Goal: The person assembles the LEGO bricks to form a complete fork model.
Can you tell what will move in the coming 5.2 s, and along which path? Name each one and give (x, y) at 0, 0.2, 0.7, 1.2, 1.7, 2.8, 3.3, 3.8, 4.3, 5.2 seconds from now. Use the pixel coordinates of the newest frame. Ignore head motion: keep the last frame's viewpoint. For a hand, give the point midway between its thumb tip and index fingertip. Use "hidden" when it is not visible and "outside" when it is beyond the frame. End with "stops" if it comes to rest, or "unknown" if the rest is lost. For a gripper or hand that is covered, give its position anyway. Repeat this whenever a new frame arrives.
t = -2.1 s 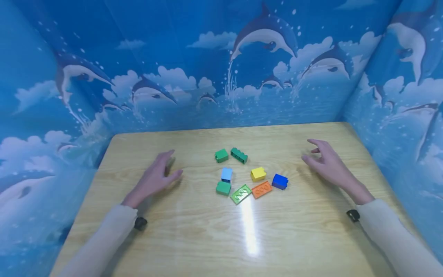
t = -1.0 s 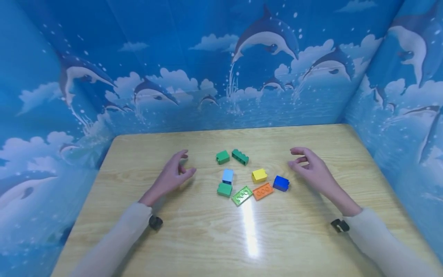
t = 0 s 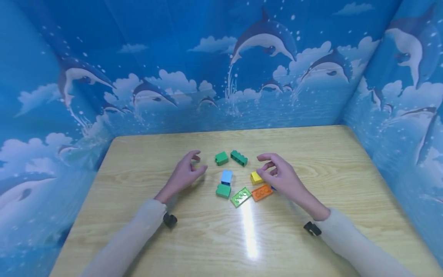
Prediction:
green square LEGO brick: (221, 158) (221, 158) (221, 158) (221, 158) (221, 158) (211, 161) (200, 166) (191, 171) (181, 176) (180, 176)
left hand: (203, 159) (205, 158) (211, 158) (215, 160) (220, 159) (210, 162) (200, 166) (190, 170) (181, 175) (181, 177)
right hand: (257, 165) (251, 168) (237, 178) (226, 187) (222, 191) (222, 192) stops

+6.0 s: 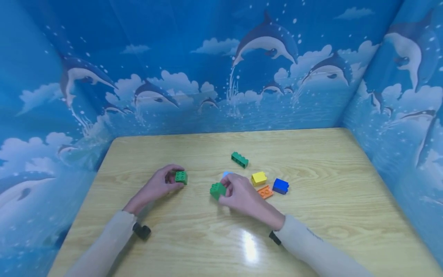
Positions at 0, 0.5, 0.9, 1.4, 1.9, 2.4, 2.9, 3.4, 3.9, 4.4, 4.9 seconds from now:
green square LEGO brick: (218, 191) (210, 184) (205, 181) (196, 178) (189, 175) (181, 172) (178, 172) stops
right hand: (220, 192) (212, 184) (205, 181) (197, 178) (189, 176) (182, 172) (178, 171) stops

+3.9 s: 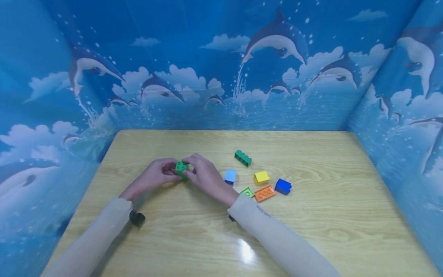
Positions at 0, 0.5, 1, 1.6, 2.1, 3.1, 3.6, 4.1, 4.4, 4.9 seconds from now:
left hand: (181, 173) (182, 173) (181, 173) (181, 174) (179, 170) (185, 191) (207, 199) (221, 198) (233, 198) (240, 201)
right hand: (181, 168) (181, 168) (182, 168) (181, 167) (182, 166) (204, 172) (229, 178) (254, 186) (264, 191) (268, 194)

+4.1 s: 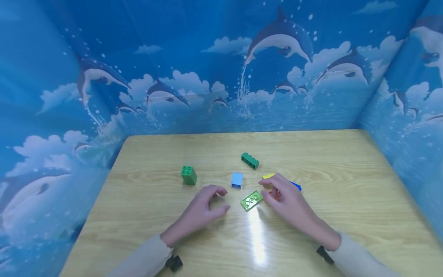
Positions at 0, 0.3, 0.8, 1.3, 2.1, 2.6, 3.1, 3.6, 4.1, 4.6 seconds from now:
lime green flat LEGO plate: (251, 201) (251, 201) (251, 201) (252, 200) (244, 208) (240, 206) (236, 206) (236, 209) stops
orange flat LEGO plate: (276, 195) (276, 195) (274, 197) (275, 198) (277, 205) (276, 206) (276, 209) (275, 211) (274, 211) (271, 211)
left hand: (228, 201) (240, 202) (247, 204) (248, 204) (237, 208) (234, 208) (231, 203) (231, 204) (233, 212) (230, 212)
right hand: (260, 189) (272, 194) (275, 197) (277, 199) (279, 206) (278, 206) (278, 205) (277, 207) (276, 210) (274, 211)

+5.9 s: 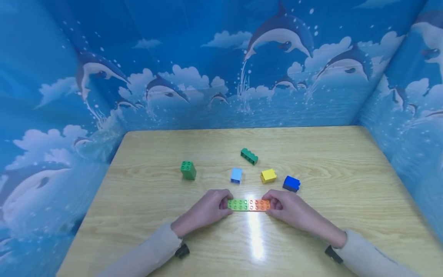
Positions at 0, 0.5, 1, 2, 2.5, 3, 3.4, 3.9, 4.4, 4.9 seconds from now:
dark blue square LEGO brick: (291, 184) (291, 184) (291, 184) (291, 184) (291, 184) (291, 184) (291, 185) (292, 185) (287, 186) (279, 193)
right hand: (264, 207) (263, 207) (268, 200) (294, 184) (295, 186) (294, 187) (293, 187) (293, 185) (290, 187) (281, 193)

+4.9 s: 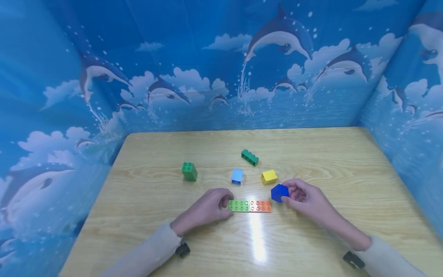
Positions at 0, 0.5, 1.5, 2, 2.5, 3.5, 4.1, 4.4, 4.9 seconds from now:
dark blue square LEGO brick: (280, 193) (272, 199) (269, 204) stops
right hand: (282, 193) (274, 201) (270, 205) (267, 206) (268, 206) (267, 206) (270, 195) (277, 182) (274, 178)

